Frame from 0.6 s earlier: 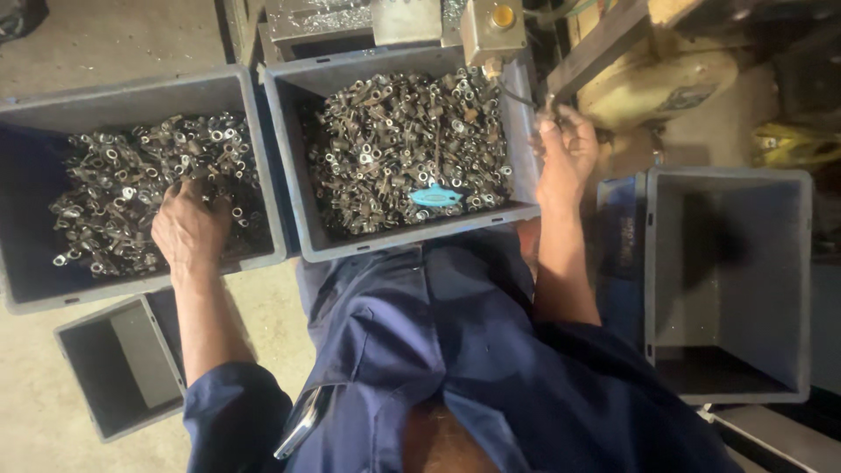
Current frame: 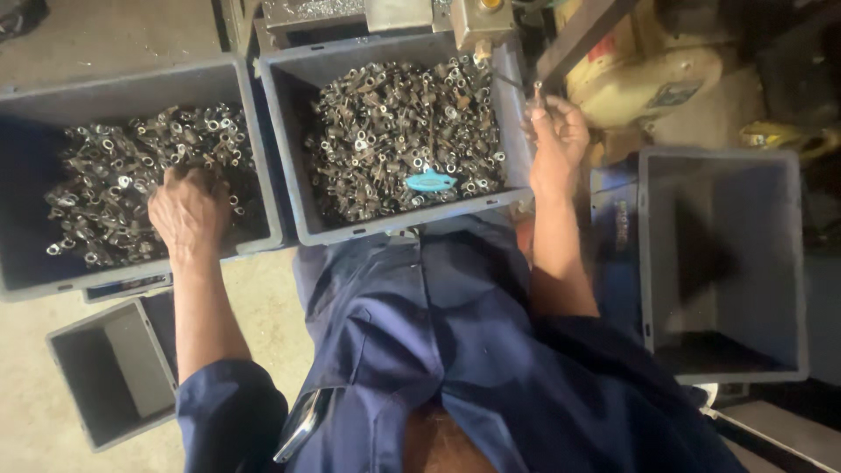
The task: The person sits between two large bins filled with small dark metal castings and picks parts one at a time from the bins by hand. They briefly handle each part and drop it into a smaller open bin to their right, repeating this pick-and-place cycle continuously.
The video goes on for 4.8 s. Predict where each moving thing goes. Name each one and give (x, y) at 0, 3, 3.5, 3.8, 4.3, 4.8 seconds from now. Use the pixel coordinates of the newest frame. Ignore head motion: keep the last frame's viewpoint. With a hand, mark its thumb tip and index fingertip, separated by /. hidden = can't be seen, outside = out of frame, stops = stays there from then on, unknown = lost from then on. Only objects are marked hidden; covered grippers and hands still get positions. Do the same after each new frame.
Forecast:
small dark metal casting: hidden (181, 195) (182, 194) (183, 193) (181, 190) (310, 176)
left hand: (223, 184)/(204, 177) (192, 190)/(186, 196) (195, 188)/(189, 198) (194, 190)/(190, 197) (195, 184)/(189, 191) (292, 162)/(295, 161)

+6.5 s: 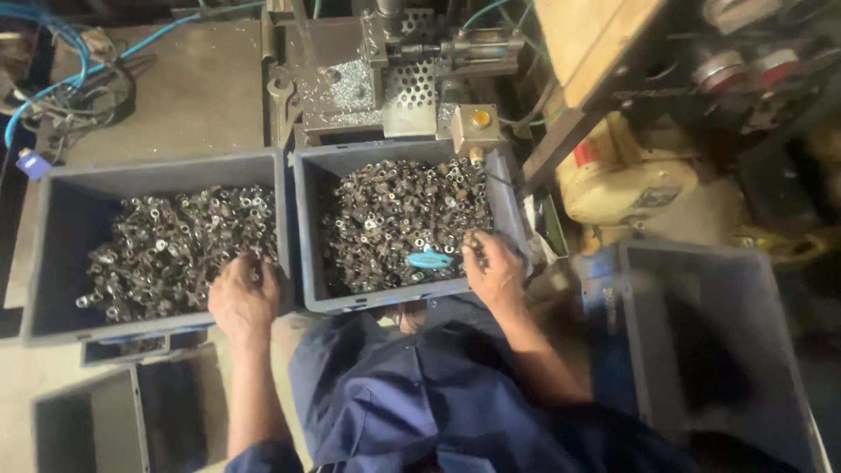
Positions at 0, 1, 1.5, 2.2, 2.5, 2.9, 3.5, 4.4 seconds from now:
small dark metal casting: (473, 246) (472, 229) (470, 227) (474, 227) (474, 228) (474, 227) (477, 220) (473, 208)
left hand: (266, 259)/(251, 254) (414, 436)/(438, 356) outside outside outside (437, 437)/outside outside (455, 324)/(452, 298)
right hand: (466, 247)/(473, 234) (466, 233)/(472, 220) (466, 231)/(472, 220) (467, 230)/(473, 219) (469, 231)/(476, 219) (469, 230)/(476, 218) (474, 224)/(480, 212) (469, 212)/(475, 200)

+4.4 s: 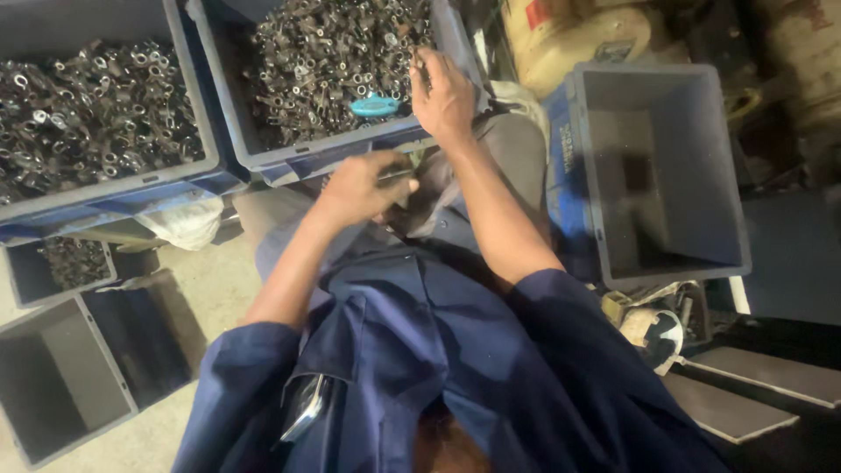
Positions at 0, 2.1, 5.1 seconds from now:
blue T-handle hex key: (374, 105) (374, 105) (236, 35)
small dark metal casting: (419, 62) (439, 57) hidden
left hand: (413, 185)/(407, 163) (365, 132)/(355, 109) (257, 43)/(245, 21)
right hand: (415, 68)/(420, 50) (423, 54)/(436, 40) unknown

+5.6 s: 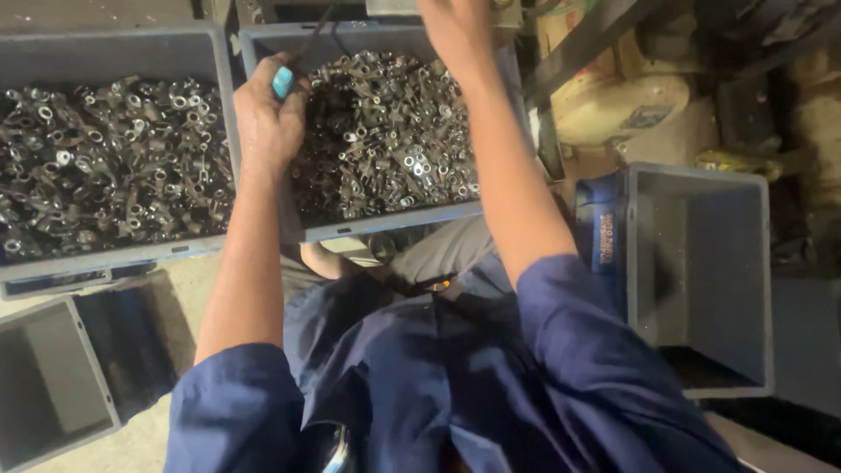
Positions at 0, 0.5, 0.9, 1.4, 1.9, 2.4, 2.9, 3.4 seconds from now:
blue T-handle hex key: (284, 80) (254, 65) (85, 110) (135, 136) (130, 131) (350, 173) (339, 170) (305, 168)
small dark metal casting: hidden hidden hidden hidden (104, 121) (372, 143) (446, 120) (500, 122)
left hand: (299, 85)/(291, 59) (279, 66)/(268, 45) (86, 117)/(84, 87) (134, 137)/(129, 137) (135, 137)/(123, 134) (350, 170)/(355, 140) (342, 160)/(348, 138) (308, 162)/(304, 120)
right hand: outside/(437, 4) (465, 29)/(490, 2) (470, 141)/(484, 117) (471, 145)/(482, 126) (468, 141)/(478, 123) (381, 156)/(377, 135) (454, 129)/(449, 113) (486, 134)/(498, 116)

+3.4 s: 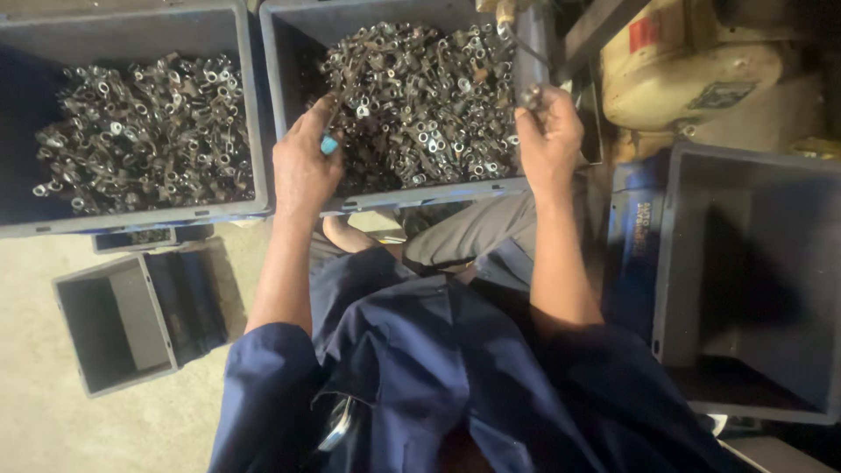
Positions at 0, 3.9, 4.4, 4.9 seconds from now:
blue T-handle hex key: (328, 143) (327, 84) (327, 82) (301, 68)
left hand: (332, 137)/(329, 95) (338, 78)/(336, 60) (337, 77)/(335, 59) (321, 59)/(307, 37)

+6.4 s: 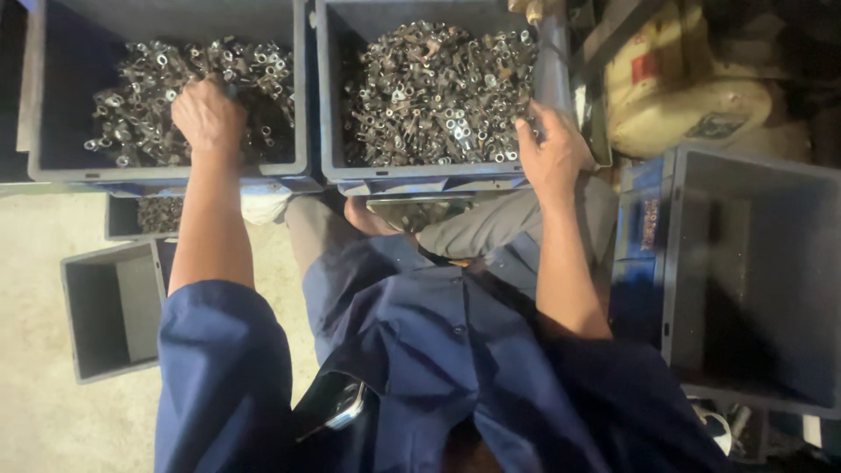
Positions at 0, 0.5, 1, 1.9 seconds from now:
blue T-handle hex key: (230, 89) (225, 87) (298, 97) (445, 116)
small dark metal casting: hidden hidden (210, 80) (456, 108)
left hand: (225, 86)/(223, 83) (220, 79)/(221, 80) (224, 91)/(224, 76) (455, 121)/(451, 88)
right hand: (520, 121)/(533, 105) (514, 130)/(525, 113) (517, 131)/(529, 114) (459, 94)/(444, 79)

